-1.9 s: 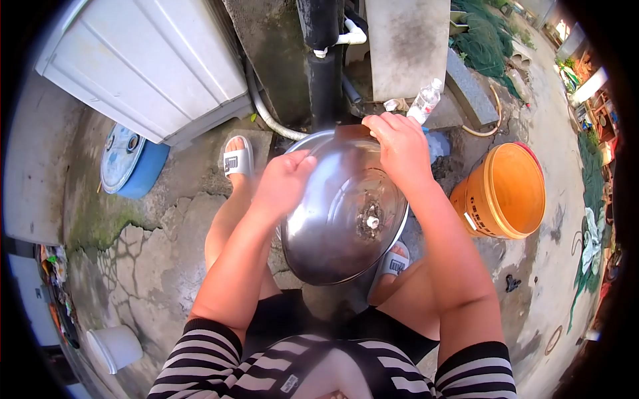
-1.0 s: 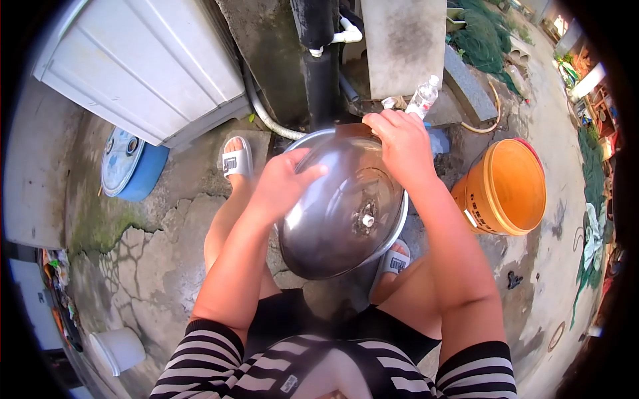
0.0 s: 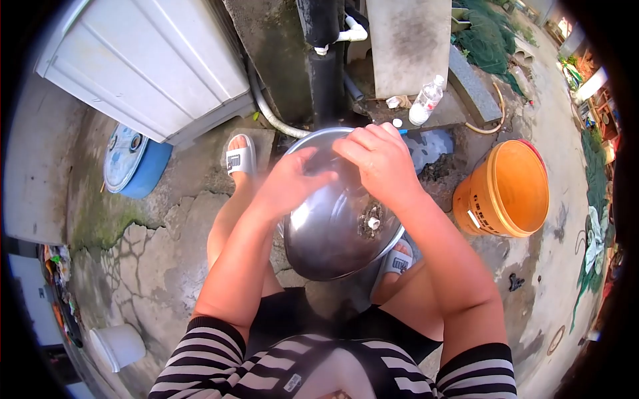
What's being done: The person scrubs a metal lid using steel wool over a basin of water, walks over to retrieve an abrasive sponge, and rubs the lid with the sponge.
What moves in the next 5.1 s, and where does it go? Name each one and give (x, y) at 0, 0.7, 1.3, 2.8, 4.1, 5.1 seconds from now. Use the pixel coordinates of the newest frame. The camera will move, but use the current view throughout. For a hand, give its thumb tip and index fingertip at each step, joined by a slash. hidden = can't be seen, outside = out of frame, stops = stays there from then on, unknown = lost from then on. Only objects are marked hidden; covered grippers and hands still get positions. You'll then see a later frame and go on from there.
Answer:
domed metal lid: (342, 206) (353, 197) (357, 199) (350, 205) (351, 204) (358, 195)
rusty scraper with blue handle: (398, 134) (398, 119) (392, 119) (373, 123) (368, 126) (401, 120)
left hand: (333, 172)/(327, 155) (325, 156)/(328, 149) (317, 146)/(327, 142) (316, 152)/(327, 149) stops
right hand: (362, 149)/(352, 142) (408, 122)/(403, 111) (403, 123)/(397, 113) (386, 129)/(375, 120) (385, 130)/(372, 119) (406, 123)/(406, 112)

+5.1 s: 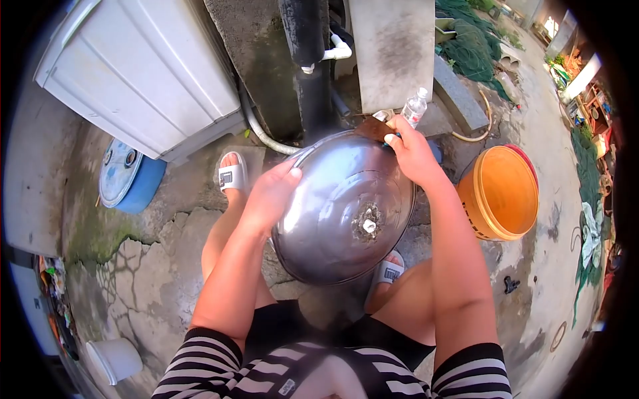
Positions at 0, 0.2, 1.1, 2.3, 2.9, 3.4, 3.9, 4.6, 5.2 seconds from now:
domed metal lid: (343, 207) (339, 203) (334, 220) (333, 223) (333, 222) (333, 224) (325, 214) (321, 207) (326, 204)
rusty scraper with blue handle: (383, 135) (374, 140) (352, 143) (353, 146) (351, 146) (345, 150) (358, 147) (346, 157) (346, 179)
right hand: (388, 137)/(388, 127) (378, 142)/(377, 134) (370, 148)/(357, 139) (369, 148)/(357, 141) (368, 148)/(352, 141) (364, 149)/(349, 142) (364, 148)/(366, 141) (349, 158)/(359, 156) (339, 171)/(346, 174)

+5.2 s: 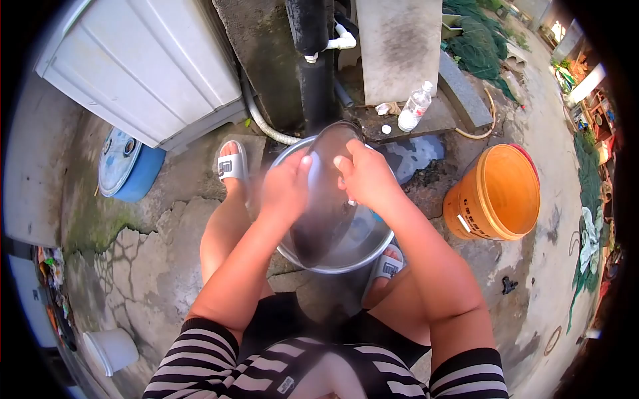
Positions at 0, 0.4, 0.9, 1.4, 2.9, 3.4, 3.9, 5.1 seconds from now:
domed metal lid: (326, 196) (327, 194) (330, 198) (327, 202) (320, 200) (323, 198) (336, 200) (344, 212)
rusty scraper with blue handle: (346, 170) (335, 162) (341, 157) (349, 151) (350, 201) (349, 202) (450, 155) (416, 170)
left hand: (307, 157)/(308, 151) (299, 150)/(306, 152) (300, 150)/(305, 157) (299, 150)/(309, 157) (303, 150)/(309, 158) (299, 142)/(310, 155) (308, 146)/(314, 157) (294, 138)/(316, 158)
right hand: (340, 161)/(347, 164) (334, 169)/(346, 166) (340, 164)/(352, 161) (350, 153)/(362, 151) (335, 183)/(341, 191) (334, 176)/(333, 181) (449, 156)/(452, 158) (360, 170)/(354, 168)

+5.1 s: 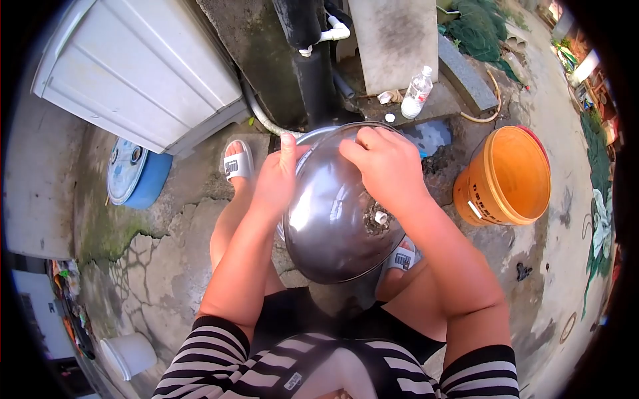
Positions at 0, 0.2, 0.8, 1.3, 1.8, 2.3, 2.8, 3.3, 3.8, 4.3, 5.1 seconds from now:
domed metal lid: (346, 203) (343, 203) (344, 202) (347, 197) (346, 194) (345, 194) (346, 195) (347, 198) (334, 179) (339, 189) (338, 191)
rusty scraper with blue handle: (416, 156) (414, 160) (421, 161) (424, 165) (425, 164) (430, 163) (435, 157) (427, 160) (416, 160) (413, 166) (413, 166)
left hand: (289, 132)/(315, 150) (290, 131)/(319, 151) (294, 135)/(317, 151) (299, 138)/(316, 149) (316, 151)/(321, 146) (315, 151)/(320, 147) (313, 152)/(319, 147) (313, 154)/(320, 151) (301, 151)/(305, 145) stops
right hand: (359, 159)/(352, 157) (353, 166)/(346, 164) (363, 155)/(359, 153) (369, 149)/(363, 145) (368, 151)/(358, 145) (378, 145)/(370, 136) (384, 141)/(377, 133) (374, 145)/(369, 137) (357, 155)/(346, 129) (354, 156)/(348, 148) (360, 157)/(349, 147)

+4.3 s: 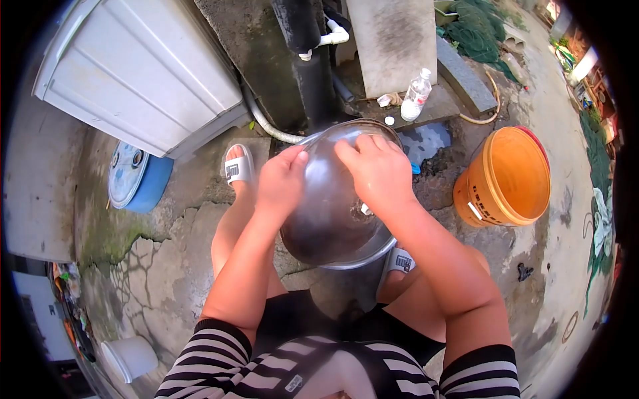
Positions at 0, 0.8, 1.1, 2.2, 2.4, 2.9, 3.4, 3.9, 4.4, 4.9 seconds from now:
left hand: (303, 154)/(307, 151) (304, 159)/(307, 153) (306, 158)/(310, 153) (307, 155)/(315, 152) (305, 154)/(316, 152) (306, 153)/(314, 149) (303, 155)/(313, 152) (305, 154)/(315, 151) (315, 159)/(324, 155) (316, 159)/(325, 153)
right hand: (354, 160)/(348, 152) (360, 161)/(349, 150) (365, 161)/(353, 150) (358, 156)/(350, 142) (367, 148)/(361, 134) (372, 146)/(360, 132) (365, 150)/(352, 136) (351, 161)/(340, 151) (357, 159)/(345, 150) (361, 156)/(353, 145)

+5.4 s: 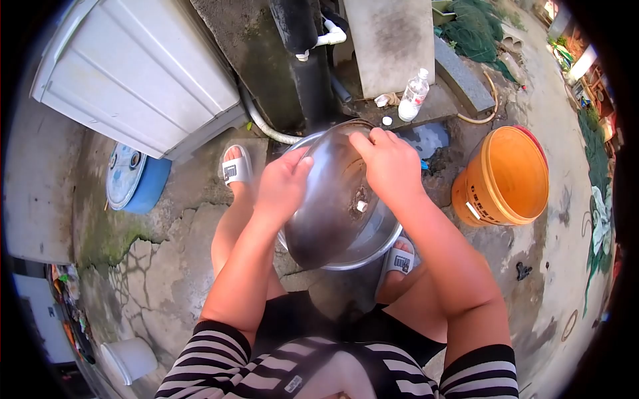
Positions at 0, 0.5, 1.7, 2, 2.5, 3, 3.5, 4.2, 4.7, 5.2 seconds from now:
domed metal lid: (334, 195) (335, 193) (346, 193) (365, 185) (401, 194) (397, 200) (390, 201) (385, 202) stops
rusty scraper with blue handle: (421, 166) (416, 173) (429, 170) (448, 172) (475, 176) (461, 175) stops
left hand: (309, 160)/(315, 151) (308, 162)/(312, 149) (307, 158)/(309, 148) (333, 151)/(339, 140) (367, 150)/(375, 145) (358, 157)/(370, 144) (352, 157)/(361, 144) stops
right hand: (366, 155)/(361, 144) (360, 160)/(355, 151) (381, 145)/(376, 134) (406, 142)/(397, 128) (437, 148)/(433, 136) (411, 161)/(408, 148) (414, 156)/(407, 144) (419, 153)/(413, 140) stops

